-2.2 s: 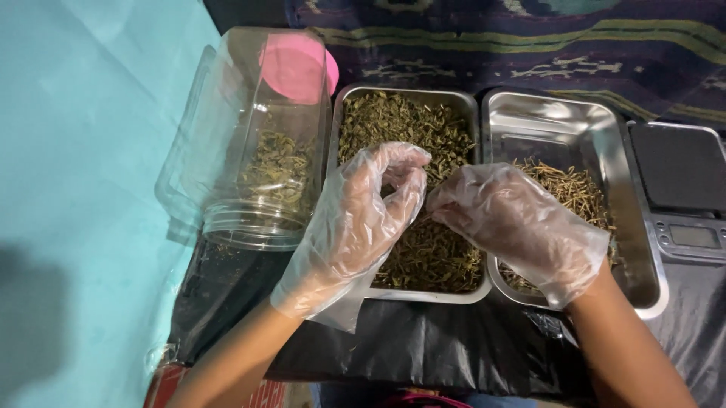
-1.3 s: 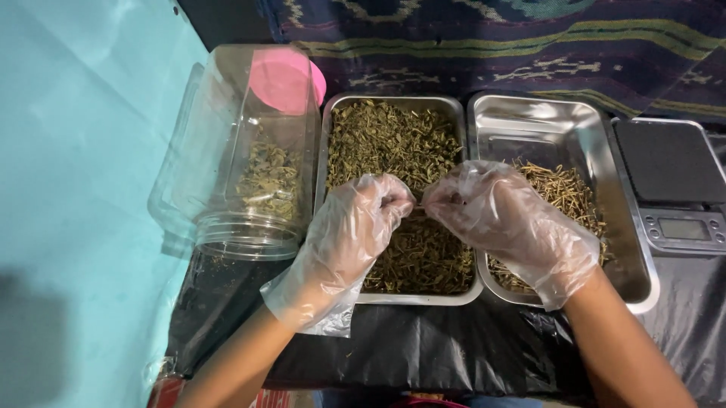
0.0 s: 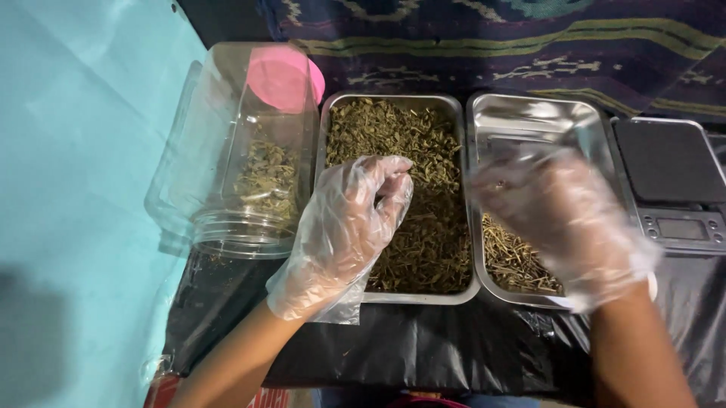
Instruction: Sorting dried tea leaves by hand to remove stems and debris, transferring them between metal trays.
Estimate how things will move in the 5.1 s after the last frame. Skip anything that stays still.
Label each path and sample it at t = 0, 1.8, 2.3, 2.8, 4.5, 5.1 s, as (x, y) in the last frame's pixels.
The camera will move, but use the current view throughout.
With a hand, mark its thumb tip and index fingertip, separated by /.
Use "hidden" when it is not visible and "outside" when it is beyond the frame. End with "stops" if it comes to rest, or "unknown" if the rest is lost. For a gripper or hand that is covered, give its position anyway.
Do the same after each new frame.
left hand: (402, 177)/(407, 168) (431, 201)/(432, 193) (416, 196)/(425, 185) (408, 189)/(417, 179) (425, 201)/(414, 172) (408, 191)/(410, 178)
right hand: (527, 200)/(506, 195) (467, 197)/(458, 186) (632, 192)/(557, 159) (563, 194)/(555, 194) (480, 180)/(463, 186) (430, 226)/(421, 216)

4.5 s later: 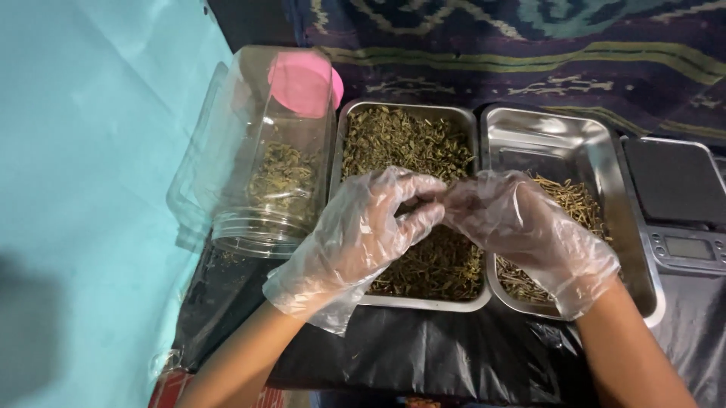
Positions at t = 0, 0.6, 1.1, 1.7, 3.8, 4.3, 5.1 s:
left hand: (443, 206)/(432, 177) (424, 196)/(427, 183) (413, 188)/(422, 185) (423, 196)/(433, 184) (436, 207)/(436, 197) (439, 210)/(442, 192) (426, 199)/(431, 189)
right hand: (491, 189)/(474, 194) (442, 231)/(433, 222) (451, 207)/(447, 183) (465, 194)/(469, 208) (465, 206)/(452, 178) (455, 205)/(448, 191) (596, 197)/(583, 206)

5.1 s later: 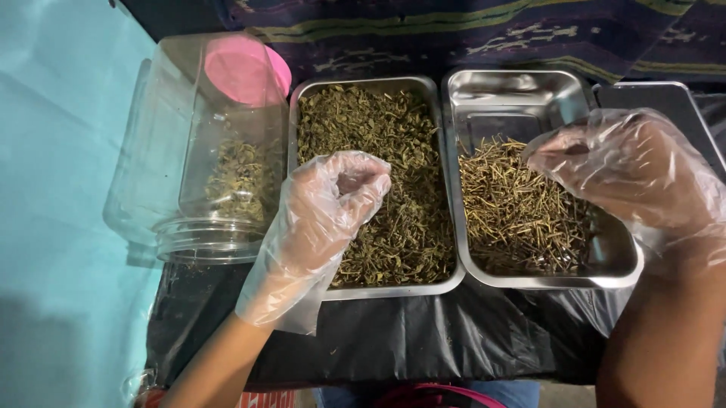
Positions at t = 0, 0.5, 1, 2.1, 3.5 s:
left hand: (382, 185)/(387, 173) (361, 163)/(369, 156) (342, 151)/(336, 129) (365, 166)/(374, 156) (390, 189)/(392, 177)
right hand: (562, 159)/(550, 170) (409, 220)/(400, 202) (416, 180)/(412, 171) (398, 196)/(388, 197) (526, 141)/(496, 138)

